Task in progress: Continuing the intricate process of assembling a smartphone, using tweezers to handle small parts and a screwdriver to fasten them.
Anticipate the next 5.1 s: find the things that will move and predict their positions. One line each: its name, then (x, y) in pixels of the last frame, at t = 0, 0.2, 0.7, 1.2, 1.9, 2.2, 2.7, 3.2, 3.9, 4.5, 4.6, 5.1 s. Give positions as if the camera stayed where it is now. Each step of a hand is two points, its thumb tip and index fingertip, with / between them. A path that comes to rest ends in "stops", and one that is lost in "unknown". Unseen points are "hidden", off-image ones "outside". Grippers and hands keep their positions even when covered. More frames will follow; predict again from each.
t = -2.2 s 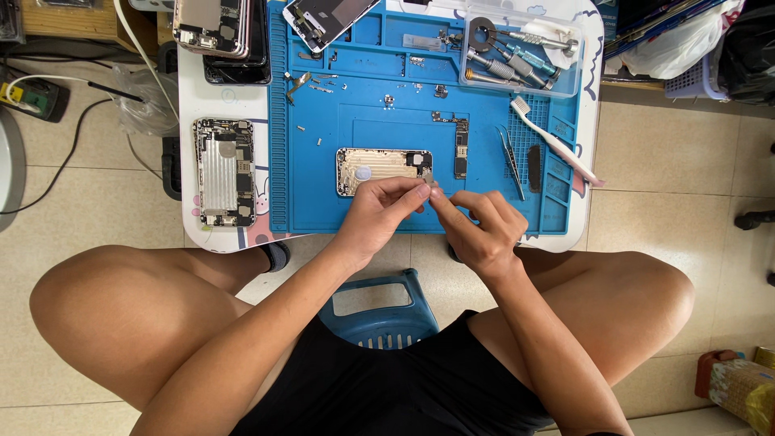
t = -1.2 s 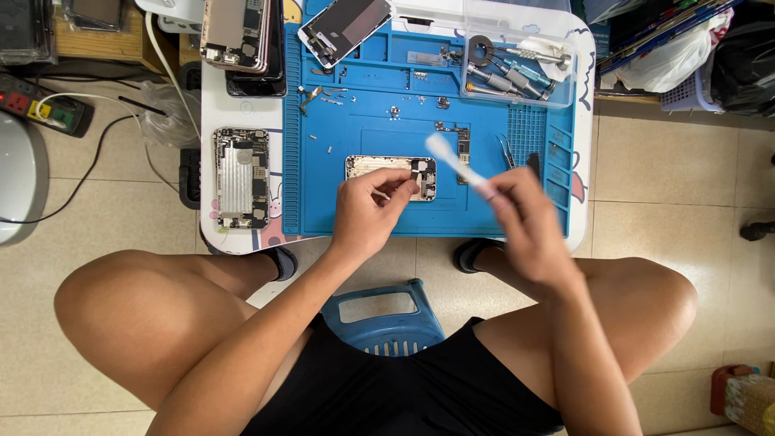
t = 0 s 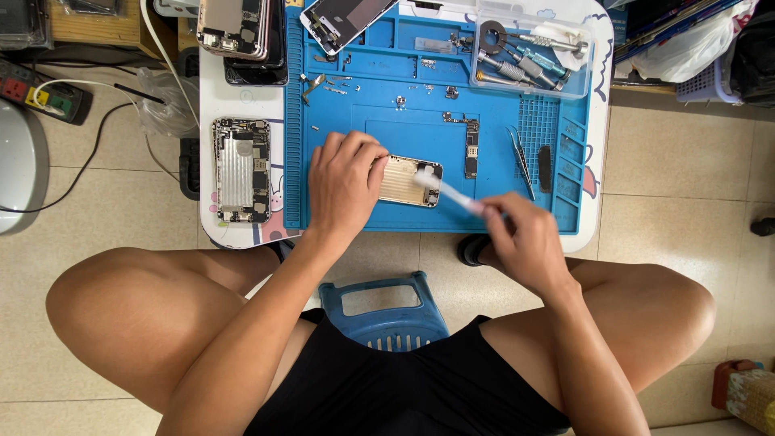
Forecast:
white toothbrush: (464, 201) (457, 220) (436, 215) (443, 195) (431, 203) (435, 202) (406, 230) (419, 228) (468, 225) (474, 216) (479, 241) (508, 215)
gold phone back housing: (396, 179) (397, 181) (400, 181) (399, 186) (390, 200) stops
left hand: (383, 157)/(382, 159) (384, 157)/(383, 161) (387, 155)/(385, 157) (388, 154)/(386, 156) (379, 143)/(379, 143) (316, 142)/(316, 138) (358, 170)/(358, 173) (358, 172)/(359, 174) (359, 171)/(359, 173) (359, 172)/(360, 174) (359, 172)/(360, 174) (399, 186)/(394, 185)
right hand: (486, 210)/(476, 207) (479, 224)/(468, 228) (456, 218)/(447, 221) (465, 205)/(456, 203) (452, 203)/(444, 202) (453, 207)/(447, 205) (429, 230)/(420, 233) (444, 228)/(432, 233) (490, 221)/(484, 228) (496, 211)/(487, 216) (499, 232)/(493, 238) (525, 233)/(523, 223)

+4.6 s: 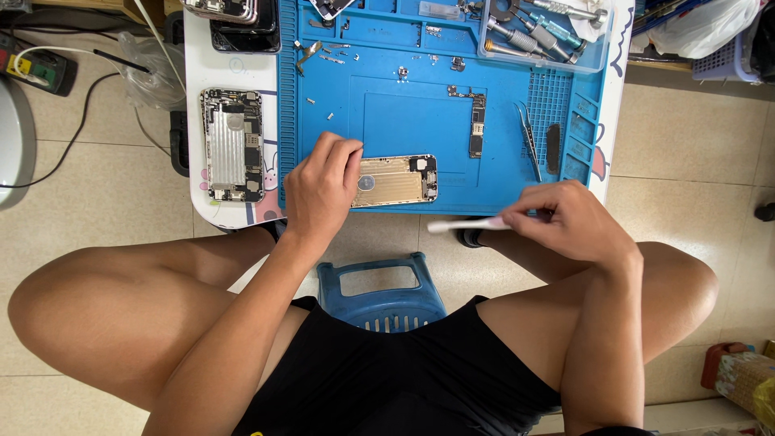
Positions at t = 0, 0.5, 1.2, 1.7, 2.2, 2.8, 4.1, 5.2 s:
white toothbrush: (483, 224) (515, 197) (453, 250) (463, 217) (426, 252) (472, 221) (392, 227) (393, 211)
gold phone back housing: (390, 182) (388, 178) (389, 167) (389, 169) (388, 172) (387, 163) (377, 134) (365, 128)
small metal phone component: hidden hidden hidden hidden hidden hidden (344, 82) (322, 73)
left hand: (358, 149)/(359, 151) (400, 165)/(395, 164) (402, 135)/(398, 139) (401, 134)/(397, 137) (398, 133)/(396, 134) (388, 125)/(387, 128) (343, 90)/(343, 92) (320, 83)/(324, 86)
right hand: (504, 215)/(498, 221) (531, 217)/(530, 206) (463, 264)/(459, 257) (473, 232)/(469, 225) (441, 258)/(434, 255) (489, 239)/(481, 230) (414, 243)/(404, 228) (409, 229)/(404, 207)

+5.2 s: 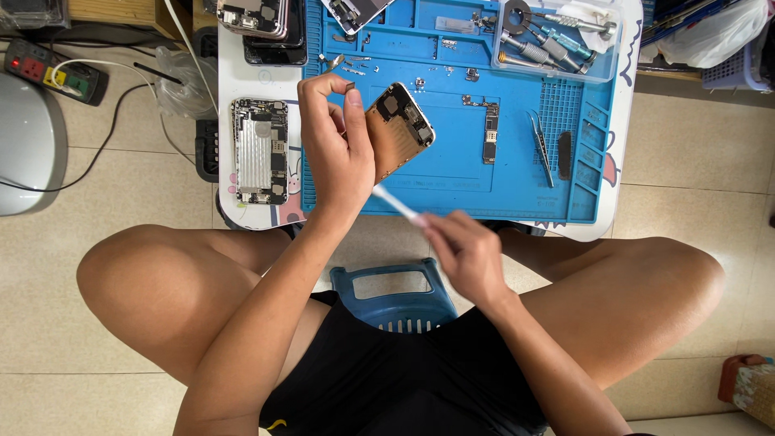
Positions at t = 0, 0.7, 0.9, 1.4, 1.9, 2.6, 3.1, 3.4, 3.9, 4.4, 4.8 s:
white toothbrush: (412, 214) (426, 210) (403, 260) (428, 215) (408, 254) (665, 116) (627, 95) (624, 89) stops
gold phone back housing: (389, 136) (385, 133) (387, 133) (398, 139) (406, 140) (412, 162) (417, 155) stops
small metal phone component: (351, 86) (344, 84) (348, 84) (365, 90) (377, 92) (416, 108) (442, 118) (450, 135) (478, 149) (521, 129) (532, 123)
left hand: (349, 95)/(352, 97) (343, 93)/(344, 95) (347, 90)/(349, 95) (361, 96)/(361, 93) (370, 100)/(371, 94) (424, 125)/(421, 123) (439, 121)/(437, 120) (452, 145)/(450, 137) (472, 150)/(478, 150) (414, 135)/(439, 122) (433, 175)/(428, 131)
right hand: (426, 232)/(421, 211) (444, 226)/(435, 211) (421, 267)/(407, 257) (442, 227)/(434, 218) (424, 261)/(418, 256) (665, 127)/(664, 142) (623, 105)/(627, 106) (650, 97)/(642, 91) (484, 156)/(486, 145) (519, 137)/(524, 125) (535, 128)/(536, 117)

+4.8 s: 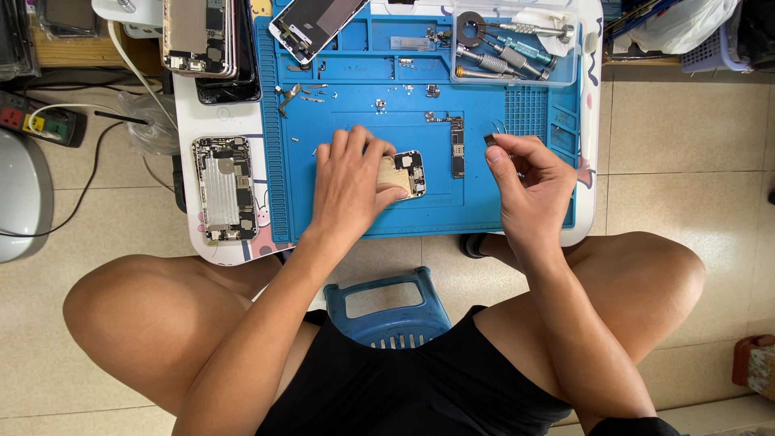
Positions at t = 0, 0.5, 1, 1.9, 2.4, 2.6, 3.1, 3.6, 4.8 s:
gold phone back housing: (380, 178) (390, 176) (410, 184) (401, 174) (396, 169) stops
small metal phone component: (489, 140) (459, 163) (431, 179) (403, 163) (457, 128) (463, 132) (370, 184) (364, 186) (363, 185)
left hand: (401, 197)/(390, 155) (387, 158)/(379, 123) (374, 176)/(359, 167) (371, 191)/(363, 174) (363, 190)/(355, 174) (363, 191)/(355, 172) (362, 197)/(351, 175) (354, 199)/(351, 177) (354, 197)/(350, 177)
right hand: (492, 146)/(493, 134) (461, 169)/(457, 167) (437, 182)/(432, 179) (405, 170)/(406, 155) (464, 125)/(462, 117) (471, 123)/(468, 118) (375, 189)/(372, 179) (370, 193)/(366, 186) (366, 192)/(368, 188)

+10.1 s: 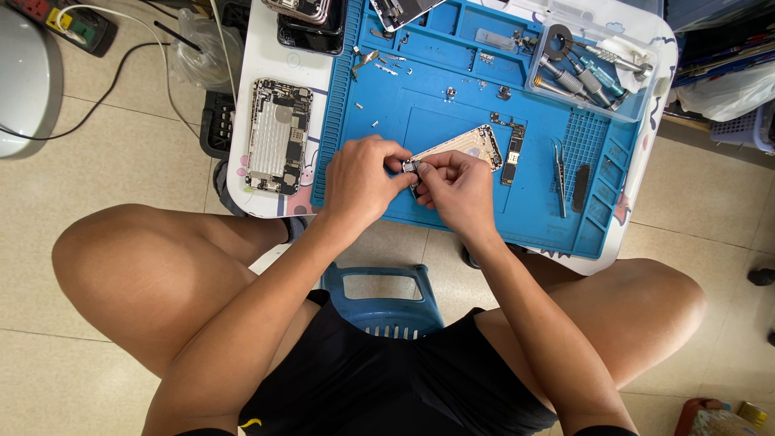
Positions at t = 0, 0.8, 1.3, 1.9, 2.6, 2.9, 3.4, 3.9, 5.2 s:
small metal phone component: (417, 165) (462, 159) (438, 160) (463, 147) (411, 157) stops
left hand: (411, 178)/(410, 156) (427, 179)/(407, 193) (434, 242)/(440, 205) (414, 192)/(416, 188) (411, 205)/(411, 183) (412, 211)/(408, 184) stops
right hand: (423, 168)/(419, 164) (459, 164)/(465, 145) (443, 159)/(440, 149) (473, 145)/(489, 117) (420, 160)/(413, 160) (420, 160)/(412, 166) (422, 166)/(410, 166) (422, 168)/(409, 166) (427, 171)/(412, 167)

